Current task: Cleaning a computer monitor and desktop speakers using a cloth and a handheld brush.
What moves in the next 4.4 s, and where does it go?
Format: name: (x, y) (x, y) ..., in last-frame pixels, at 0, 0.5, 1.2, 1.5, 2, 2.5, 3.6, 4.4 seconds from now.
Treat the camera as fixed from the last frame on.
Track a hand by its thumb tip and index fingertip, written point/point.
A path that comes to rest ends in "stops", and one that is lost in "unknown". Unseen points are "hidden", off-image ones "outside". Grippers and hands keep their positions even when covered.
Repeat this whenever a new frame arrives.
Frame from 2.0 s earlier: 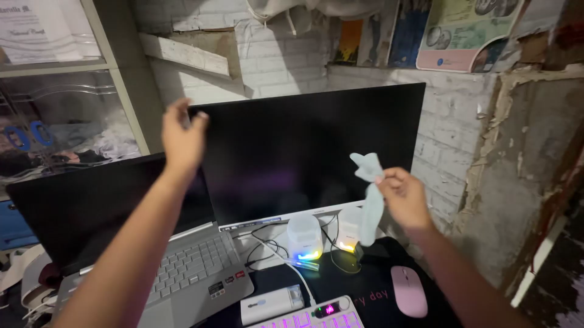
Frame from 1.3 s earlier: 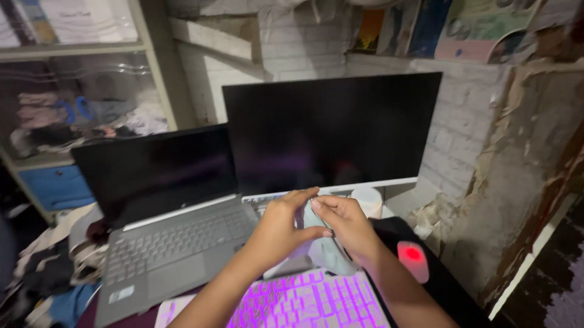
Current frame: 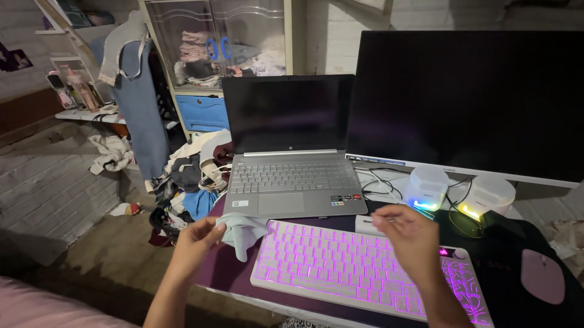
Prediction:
light blue cleaning cloth: (242, 231) (241, 240) (247, 242) (258, 242) stops
white handheld cleaning brush: (368, 225) (368, 225) (368, 225) (368, 225) (368, 225) (385, 235) (422, 202) (434, 221)
left hand: (222, 226)/(227, 225) (218, 236)/(219, 239) (226, 236)/(211, 231) (277, 218)/(268, 207) (369, 222)/(373, 206) (380, 242)/(383, 224) (409, 219)/(422, 187) (442, 232)/(425, 205)
right hand: (376, 220)/(376, 212) (447, 246)/(447, 234) (513, 270)/(517, 260) (514, 274)/(525, 264) (523, 280)/(508, 271) (531, 281)/(504, 273) (529, 281)/(503, 275) (450, 245)/(461, 218)

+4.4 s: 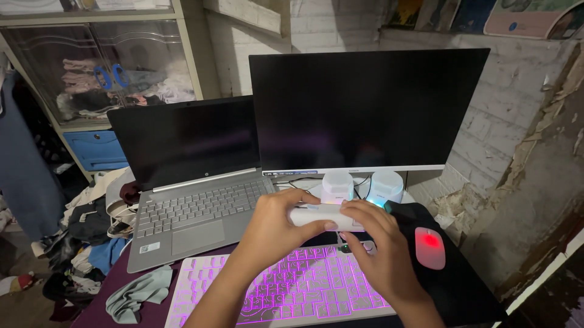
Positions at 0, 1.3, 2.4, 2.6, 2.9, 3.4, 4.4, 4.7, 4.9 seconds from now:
white handheld cleaning brush: (327, 218) (342, 221) (346, 226) (348, 229) (349, 226) (357, 205) (392, 180) stops
left hand: (330, 226)/(316, 205) (341, 229)/(344, 205) (339, 224)/(333, 211) (342, 228)/(336, 212) (349, 232)/(338, 210) (358, 211)/(350, 193) (337, 202)/(318, 173) stops
right hand: (343, 235)/(346, 210) (359, 239)/(332, 242) (357, 224)/(340, 220) (357, 219)/(339, 220) (356, 218)/(340, 219) (366, 196)/(347, 213) (404, 177)/(384, 183) (401, 180)/(382, 182) (400, 181)/(381, 184)

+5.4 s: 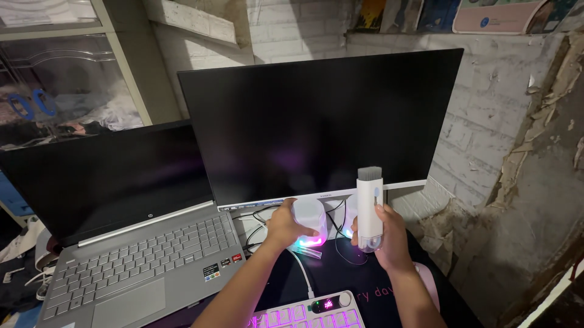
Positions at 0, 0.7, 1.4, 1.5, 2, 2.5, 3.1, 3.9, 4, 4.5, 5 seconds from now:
white handheld cleaning brush: (370, 210) (371, 210) (343, 225) (339, 228) (343, 260) (343, 266) (341, 268) (334, 272) stops
white light-up desktop speaker: (309, 224) (298, 212) (260, 190) (250, 186) (231, 182) (233, 184) (235, 187) (248, 194) (254, 194) (267, 202) (271, 195)
round white speaker grille cover: (308, 209) (295, 197) (252, 171) (241, 167) (221, 162) (224, 164) (226, 168) (243, 172) (252, 172) (269, 177) (271, 170)
left hand: (316, 238)/(294, 200) (303, 222)/(285, 191) (259, 206)/(246, 162) (250, 203)/(235, 157) (234, 199)/(215, 153) (236, 203)/(218, 154) (237, 207)/(221, 158) (250, 213)/(236, 158) (257, 214)/(244, 157) (269, 220)/(259, 162) (286, 216)/(270, 158)
right hand: (381, 205)/(361, 212) (381, 208)/(360, 211) (346, 229)/(335, 215) (342, 232)/(332, 215) (343, 255)/(336, 249) (340, 259)/(339, 256) (341, 260)/(340, 255) (329, 199)/(327, 185) (317, 189)/(316, 163) (269, 209)/(272, 158) (274, 194)/(274, 152)

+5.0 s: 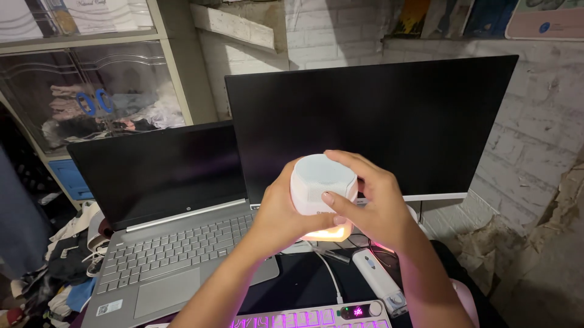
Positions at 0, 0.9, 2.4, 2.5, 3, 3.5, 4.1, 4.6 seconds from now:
white light-up desktop speaker: (323, 199) (321, 209) (318, 228) (320, 231) (319, 235) (310, 222) (294, 205) (282, 198)
round white speaker grille cover: (323, 174) (328, 182) (330, 199) (332, 201) (331, 204) (360, 176) (373, 203) (320, 265)
left hand: (338, 220)/(320, 162) (338, 225)/(316, 173) (331, 246)/(322, 194) (331, 251)/(324, 194) (329, 254)/(323, 200) (323, 243)/(309, 188) (308, 223)/(290, 174) (295, 214)/(276, 171)
right hand: (325, 198)/(326, 156) (328, 194)/(320, 171) (325, 225)/(315, 183) (327, 227)/(317, 183) (328, 222)/(316, 188) (389, 160)/(345, 146) (399, 202)/(384, 182) (333, 270)/(331, 265)

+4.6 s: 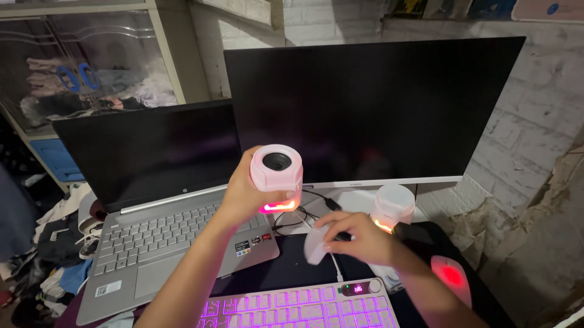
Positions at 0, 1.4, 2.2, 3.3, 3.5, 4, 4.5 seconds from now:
white handheld cleaning brush: (386, 275) (386, 275) (386, 235) (407, 192) (399, 180) hidden (451, 133)
white light-up desktop speaker: (277, 179) (281, 185) (284, 186) (326, 193) stops
left hand: (290, 194)/(271, 151) (293, 203)/(276, 158) (297, 203)/(280, 159) (346, 220)/(314, 161) (347, 218)/(314, 162) stops
right hand: (328, 250)/(326, 245) (379, 223)/(382, 223) (368, 243)/(375, 222) (430, 202)/(399, 206) (425, 198)/(391, 203) (425, 210)/(399, 194) (474, 151)/(482, 122)

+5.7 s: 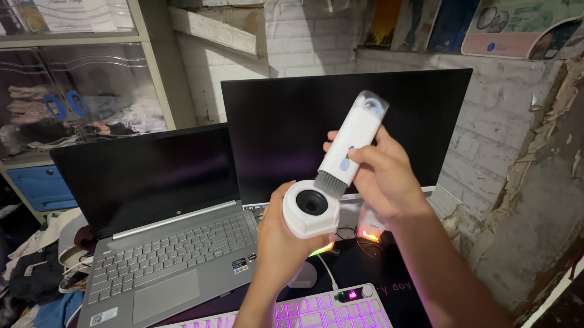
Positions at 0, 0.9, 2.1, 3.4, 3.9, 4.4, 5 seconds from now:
white handheld cleaning brush: (352, 144) (342, 178) (403, 157) (374, 193) (372, 206) (384, 221) (387, 246)
right hand: (354, 154)/(349, 119) (327, 211)/(334, 180) (374, 194)/(383, 166) (348, 223)/(354, 198) (333, 230)/(343, 210) (345, 240)/(372, 207) (344, 242)/(386, 220)

